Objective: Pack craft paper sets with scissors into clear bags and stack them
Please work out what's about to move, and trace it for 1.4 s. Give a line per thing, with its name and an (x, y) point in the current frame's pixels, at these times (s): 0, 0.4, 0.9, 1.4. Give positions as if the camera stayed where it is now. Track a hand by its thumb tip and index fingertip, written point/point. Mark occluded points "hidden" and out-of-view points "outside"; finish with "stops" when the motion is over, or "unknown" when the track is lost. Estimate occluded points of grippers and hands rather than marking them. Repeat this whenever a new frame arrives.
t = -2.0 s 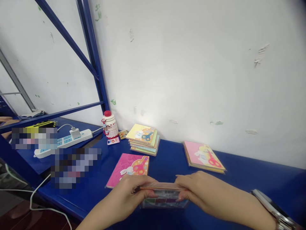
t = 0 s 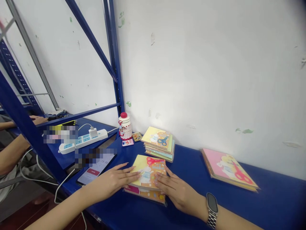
pink craft paper set: (229, 169) (229, 169) (229, 169) (231, 177)
clear plastic bag: (229, 169) (229, 169) (229, 169) (231, 177)
left hand: (125, 183)/(142, 177) (128, 193)/(141, 179) (136, 186)/(142, 166) outside/(214, 220)
right hand: (168, 190)/(155, 184) (165, 220)/(153, 190) (196, 186)/(190, 164) (224, 195)/(220, 173)

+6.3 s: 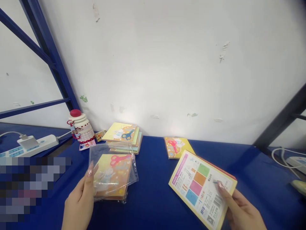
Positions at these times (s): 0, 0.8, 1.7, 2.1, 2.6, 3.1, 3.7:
pink craft paper set: (203, 189) (172, 193) (160, 200) (158, 203) (173, 210) (166, 203) (171, 212)
clear plastic bag: (113, 170) (110, 187) stops
left hand: (94, 169)/(95, 164) (149, 184)/(162, 175) (137, 178)/(141, 177) (139, 180)/(139, 179) (171, 223)/(170, 202) (167, 213)/(164, 187) (172, 224)/(172, 207)
right hand: (218, 184)/(212, 180) (183, 220)/(169, 200) unknown

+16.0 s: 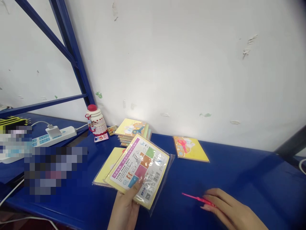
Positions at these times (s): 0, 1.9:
pink craft paper set: (139, 171) (198, 220)
clear plastic bag: (142, 172) (192, 209)
pink scissors: (201, 200) (171, 190)
left hand: (142, 178)/(134, 165) outside
right hand: (208, 209)/(202, 204) (158, 171)/(140, 163)

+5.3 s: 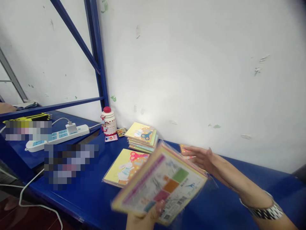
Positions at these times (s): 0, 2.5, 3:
pink craft paper set: (162, 185) hidden (170, 202)
clear plastic bag: (165, 184) hidden (170, 202)

